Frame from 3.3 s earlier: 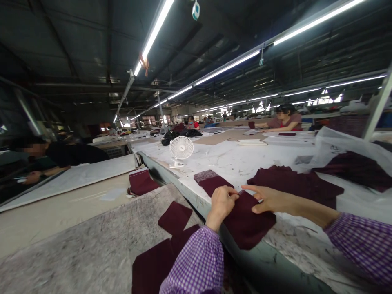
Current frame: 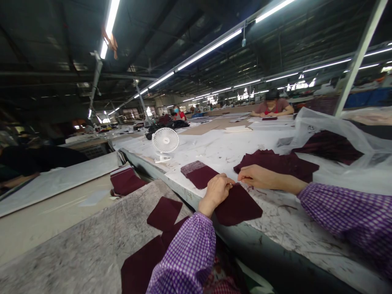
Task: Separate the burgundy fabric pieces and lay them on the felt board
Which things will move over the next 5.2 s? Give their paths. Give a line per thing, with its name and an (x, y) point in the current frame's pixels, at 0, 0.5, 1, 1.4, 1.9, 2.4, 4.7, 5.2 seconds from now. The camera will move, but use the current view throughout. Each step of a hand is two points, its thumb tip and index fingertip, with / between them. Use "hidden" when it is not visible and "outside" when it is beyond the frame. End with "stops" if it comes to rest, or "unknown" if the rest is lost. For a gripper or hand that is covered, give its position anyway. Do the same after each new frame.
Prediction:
burgundy fabric piece: (199, 174) (199, 174) (199, 174) (199, 174) (199, 174) (199, 174) hidden (187, 189)
left hand: (230, 185)/(236, 184) (230, 185)/(237, 184) (231, 185)/(237, 188) (225, 187)/(231, 188) (213, 188)/(216, 193) (207, 189)/(210, 187) unknown
right hand: (244, 179)/(241, 183) (242, 181)/(242, 187) (247, 180)/(242, 186) (238, 182)/(236, 188) (238, 185)/(232, 191) (233, 185)/(214, 191) (201, 179)/(201, 177) (195, 177)/(195, 177)

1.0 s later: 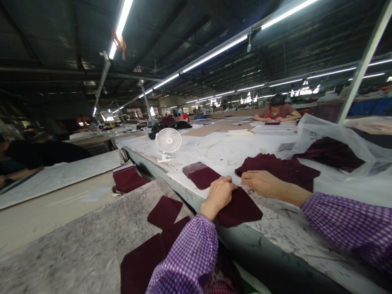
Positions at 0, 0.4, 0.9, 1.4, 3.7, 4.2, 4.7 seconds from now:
burgundy fabric piece: (201, 175) (201, 175) (201, 175) (201, 175) hidden (191, 188) (234, 211)
left hand: (232, 188)/(239, 191) (227, 189)/(233, 191) (215, 190)/(218, 194) (209, 190)/(211, 188) unknown
right hand: (248, 183)/(244, 188) (240, 185)/(237, 190) (240, 188)/(233, 193) (234, 187)/(216, 193) (203, 180)/(203, 178) (198, 178)/(197, 178) (238, 200)/(216, 174)

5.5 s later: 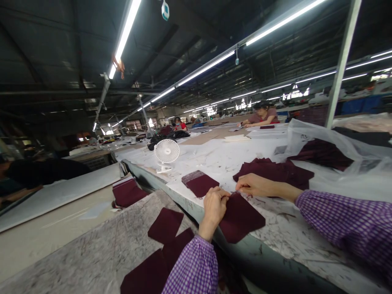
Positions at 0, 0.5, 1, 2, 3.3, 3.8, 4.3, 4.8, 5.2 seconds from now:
burgundy fabric piece: (241, 217) (241, 218) (242, 217) (238, 217) (233, 213) (264, 182) hidden hidden hidden
burgundy fabric piece: (200, 183) (200, 183) (200, 183) (200, 183) (200, 183) (200, 183) (201, 183) (206, 187) (173, 189)
left hand: (226, 197)/(232, 196) (226, 197)/(232, 197) (225, 197)/(232, 198) (213, 202)/(215, 204) (204, 190)/(205, 192) (205, 190)/(207, 192) (196, 186)/(199, 187) (201, 188)/(203, 185) (162, 190)/(167, 190)
right hand: (241, 189)/(239, 194) (240, 191)/(241, 195) (247, 189)/(237, 192) (235, 199)/(221, 202) (231, 198)/(228, 196) (257, 169)/(252, 167) unknown

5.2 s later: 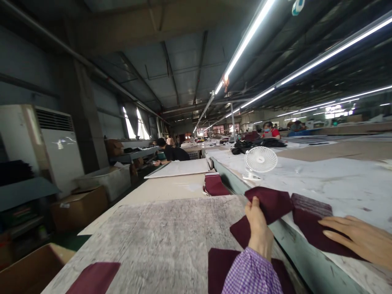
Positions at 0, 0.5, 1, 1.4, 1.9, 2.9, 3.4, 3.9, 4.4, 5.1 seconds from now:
burgundy fabric piece: (269, 203) (290, 221) (356, 273) outside outside outside outside outside outside outside
left hand: (257, 197)/(262, 200) (285, 215)/(289, 211) unknown
right hand: (326, 236)/(315, 230) (324, 217)/(318, 223) unknown

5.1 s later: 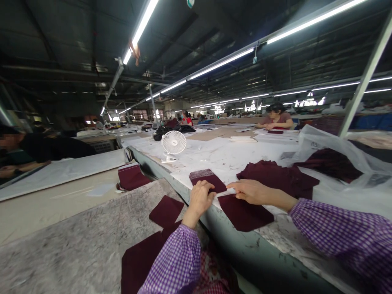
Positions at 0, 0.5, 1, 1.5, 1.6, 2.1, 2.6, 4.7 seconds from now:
burgundy fabric piece: (208, 180) (208, 180) (198, 176) (177, 185) (202, 182) (238, 211) (244, 212) (237, 212)
left hand: (214, 193)/(216, 189) (206, 185)/(211, 185) (190, 179)/(192, 180) (177, 183)/(179, 185) (198, 187)/(200, 189) (225, 189)/(225, 186) (232, 192)/(234, 194) (216, 194)/(220, 198)

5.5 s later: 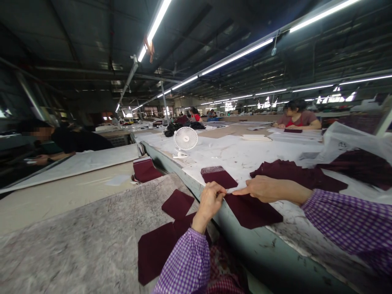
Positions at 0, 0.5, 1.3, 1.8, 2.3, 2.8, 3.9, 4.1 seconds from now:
burgundy fabric piece: (252, 211) (253, 211) (285, 182) (288, 182) hidden hidden hidden hidden
burgundy fabric piece: (219, 177) (219, 177) (219, 177) (223, 176) (204, 170) (216, 179) (261, 208) (261, 208)
left hand: (223, 193)/(226, 193) (217, 189)/(222, 187) (227, 188)/(228, 186) (216, 179)/(219, 179) (195, 173)/(195, 173) (209, 184)/(208, 184) (244, 190)/(248, 192) (244, 190)/(248, 192)
right hand: (253, 192)/(236, 195) (252, 191)/(227, 195) (276, 168)/(270, 164) (283, 168)/(273, 162) (221, 180)/(218, 175) (229, 167)/(224, 174) (260, 185)/(259, 190) (260, 186)/(259, 190)

